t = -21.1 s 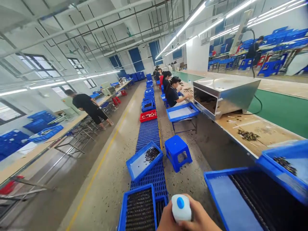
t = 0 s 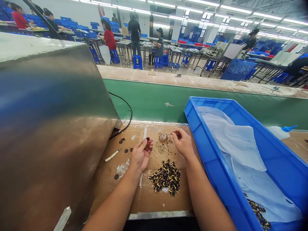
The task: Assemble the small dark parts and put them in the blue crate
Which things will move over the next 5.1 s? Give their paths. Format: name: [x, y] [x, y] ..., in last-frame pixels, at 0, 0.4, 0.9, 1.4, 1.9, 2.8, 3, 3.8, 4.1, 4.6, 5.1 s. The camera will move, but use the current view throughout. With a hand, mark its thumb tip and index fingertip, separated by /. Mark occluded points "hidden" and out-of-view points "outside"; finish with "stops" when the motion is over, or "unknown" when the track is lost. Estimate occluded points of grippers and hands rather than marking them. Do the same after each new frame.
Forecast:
small dark round disc: [148, 139] hidden hidden hidden hidden hidden hidden hidden hidden [152, 142] [156, 143]
small black and yellow part: [171, 133] [172, 136] [171, 139] [171, 137] [172, 137] [165, 133] [165, 134] [164, 133] [166, 133] [171, 131] [160, 144]
left hand: [148, 141]/[148, 140] [151, 140]/[150, 140] [152, 141]/[150, 141] [153, 141]/[151, 141] [153, 142]/[151, 141] [153, 141]/[152, 142] [153, 141]/[152, 142] [154, 141]/[153, 142] [154, 142]/[153, 142] [152, 141]/[151, 142] [157, 144]/[156, 143]
right hand: [173, 134]/[173, 135] [173, 137]/[172, 138] [174, 141]/[170, 140] [173, 139]/[171, 137] [173, 138]/[172, 136] [167, 133]/[165, 132] [167, 134]/[165, 132] [166, 134]/[164, 132] [168, 133]/[166, 132] [175, 133]/[174, 131] [163, 144]/[163, 144]

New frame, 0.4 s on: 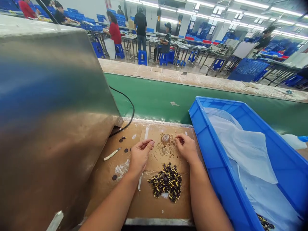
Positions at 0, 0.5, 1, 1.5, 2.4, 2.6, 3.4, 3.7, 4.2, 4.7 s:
small black and yellow part: [175, 138] [174, 141] [174, 139] [175, 138] [168, 134] [168, 135] [167, 134] [169, 134] [174, 133] [163, 147]
left hand: [153, 142]/[151, 140] [154, 142]/[152, 142] [154, 143]/[153, 142] [154, 143]/[153, 142] [155, 143]/[154, 143] [155, 143]/[154, 143] [156, 143]/[155, 143] [156, 143]/[155, 144] [154, 143]/[153, 143] [159, 146]/[158, 144]
right hand: [176, 139]/[175, 139] [177, 143]/[173, 142] [176, 141]/[174, 138] [176, 140]/[175, 137] [171, 135]/[168, 133] [170, 135]/[168, 133] [169, 135]/[167, 133] [171, 135]/[169, 133] [179, 135]/[178, 133] [166, 147]/[165, 146]

